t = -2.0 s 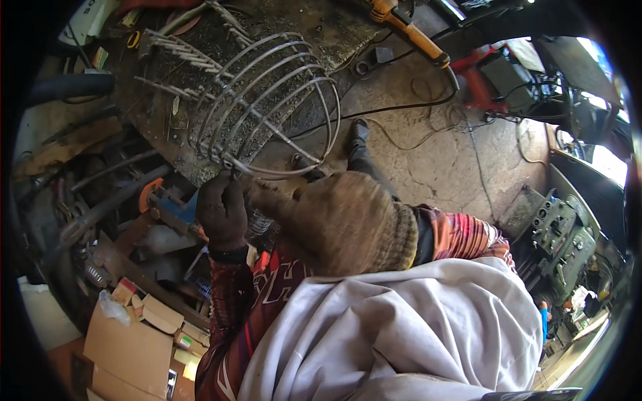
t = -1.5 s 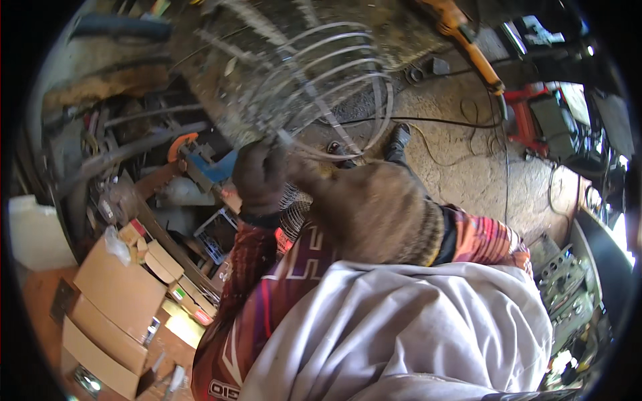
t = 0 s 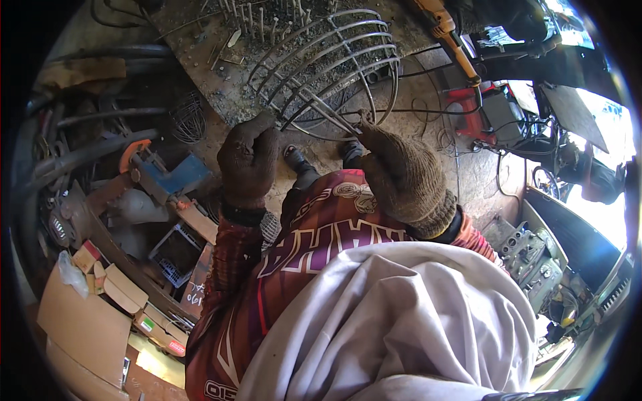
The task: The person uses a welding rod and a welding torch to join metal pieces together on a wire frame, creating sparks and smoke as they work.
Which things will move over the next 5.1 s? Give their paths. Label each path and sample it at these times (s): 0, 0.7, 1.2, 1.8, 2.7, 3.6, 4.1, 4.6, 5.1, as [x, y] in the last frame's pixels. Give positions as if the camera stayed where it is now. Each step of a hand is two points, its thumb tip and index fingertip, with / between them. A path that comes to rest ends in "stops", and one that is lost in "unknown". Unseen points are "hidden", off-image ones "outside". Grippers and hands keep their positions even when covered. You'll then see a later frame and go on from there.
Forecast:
welding electrode holder with rod: hidden hidden hidden hidden hidden [565, 90] [531, 120] [310, 184] [213, 131]
short metal rod: [331, 110] [332, 112] [340, 106] [450, 105] [527, 43] [543, 86] [553, 143] [466, 141] [393, 122]
left hand: [270, 132]/[267, 120] [254, 129]/[253, 116] [245, 130]/[247, 116] [272, 156]/[275, 151] [496, 146]/[493, 136] [534, 164]/[537, 137] [506, 195]/[507, 152] [356, 216]/[345, 182] [272, 140]/[259, 129]
right hand: [368, 158]/[362, 132] [363, 156]/[365, 133] [371, 144]/[373, 121] [443, 172]/[445, 128] [516, 46]/[506, 41] [545, 89]/[561, 90] [507, 163]/[498, 142] [456, 177]/[443, 153] [423, 151]/[425, 128]

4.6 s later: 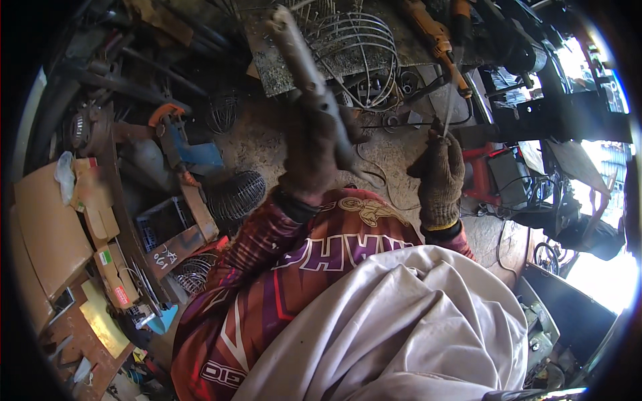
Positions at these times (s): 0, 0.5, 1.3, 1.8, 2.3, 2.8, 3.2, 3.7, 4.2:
welding electrode holder with rod: [309, 80] [255, 62] [296, 60] [296, 62] [296, 60] [279, 58] [278, 59] [266, 56] [184, 83]
short metal rod: [448, 110] [383, 79] [347, 58] [340, 67] stops
left hand: [338, 111]/[336, 100] [292, 79]/[286, 74] [315, 85]/[305, 77] [316, 82]/[303, 77] [317, 85]/[306, 76] [308, 89]/[300, 73] [307, 89]/[299, 76] [299, 85]/[291, 78] [213, 113]/[211, 102]
right hand: [439, 140]/[430, 126] [406, 100]/[409, 86] [373, 82]/[379, 69] [366, 101]/[365, 81] [359, 101]/[364, 87] [357, 106]/[364, 90] [354, 106]/[359, 88] [354, 104]/[359, 87] [355, 98]/[361, 87]

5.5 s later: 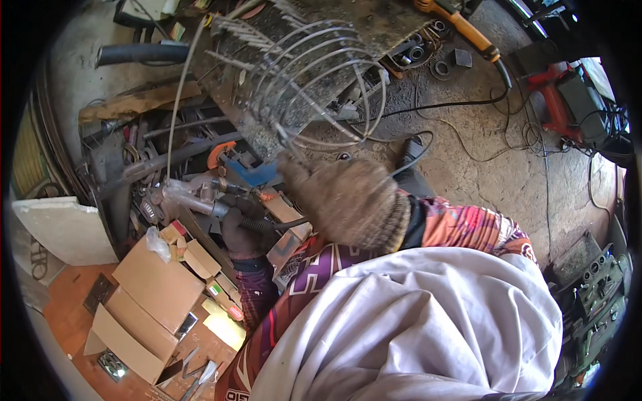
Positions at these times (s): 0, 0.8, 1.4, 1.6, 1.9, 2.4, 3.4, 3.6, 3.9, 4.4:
curved wire cage frame: [313, 85] [313, 85] [313, 85] [313, 85] [313, 85] [313, 85] [324, 93] [324, 92] [326, 90] [321, 93]
welding electrode holder with rod: [199, 200] [200, 175] [206, 170] [205, 169] [204, 169] [203, 169] [271, 101] [275, 101] [280, 101] [236, 130]
short metal rod: [284, 137] [321, 116] [326, 116] [323, 117] [322, 118] [321, 117] [314, 122] [305, 123] [305, 123] [315, 122]
left hand: [236, 212]/[234, 199] [228, 192]/[225, 189] [231, 189]/[229, 189] [230, 189]/[229, 189] [230, 190]/[229, 189] [230, 191]/[229, 190] [303, 142]/[296, 125] [305, 141]/[296, 132] [306, 140]/[299, 125] [275, 163]/[271, 147]
right hand: [309, 192]/[296, 157] [347, 152]/[355, 133] [351, 153]/[357, 135] [349, 154]/[354, 136] [349, 153]/[352, 136] [348, 153]/[353, 135] [334, 154]/[347, 134] [328, 156]/[342, 138] [326, 156]/[340, 139] [334, 153]/[348, 136]

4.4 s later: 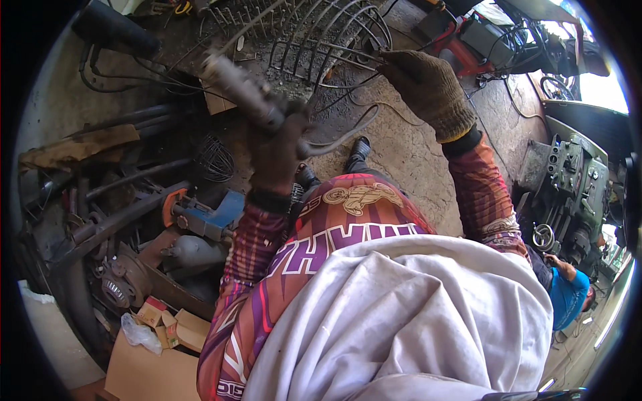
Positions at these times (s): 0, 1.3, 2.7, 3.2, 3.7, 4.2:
welding electrode holder with rod: [244, 92] [189, 186] [176, 178] [171, 183] [143, 200] [133, 184]
left hand: [301, 117]/[290, 103] [231, 201]/[228, 200] [215, 198]/[210, 196] [211, 203]/[205, 199] [166, 229]/[153, 224] [154, 223]/[147, 211]

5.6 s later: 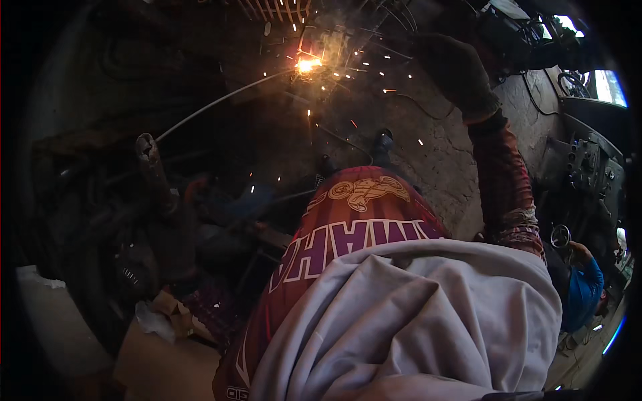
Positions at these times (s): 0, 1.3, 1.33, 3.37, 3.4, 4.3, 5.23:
welding electrode holder with rod: [155, 172] [194, 164] [194, 163] [196, 153] [195, 154] [202, 148] [200, 152]
left hand: [179, 201]/[173, 195] [227, 179]/[225, 175] [228, 179]/[226, 175] [239, 177]/[235, 171] stops

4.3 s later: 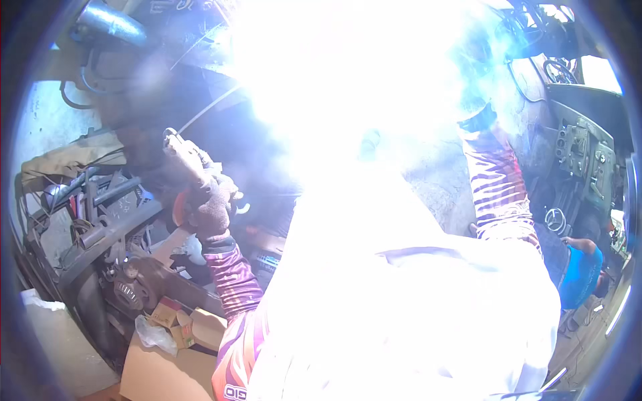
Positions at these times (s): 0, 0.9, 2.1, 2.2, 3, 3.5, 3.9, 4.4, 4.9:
left hand: [228, 181]/[223, 183] [231, 184]/[225, 181] [219, 184]/[214, 176] [219, 184]/[215, 177] [233, 180]/[228, 176] [226, 182]/[222, 178] [225, 185]/[223, 184] [231, 183]/[231, 184] [227, 185]/[215, 170]
right hand: [399, 50]/[396, 36] [395, 51]/[394, 38] [398, 52]/[392, 42] [399, 52]/[393, 41] [396, 54]/[394, 37] [406, 51]/[401, 38] [406, 51]/[401, 39] [400, 52]/[397, 41] [412, 57]/[406, 42]

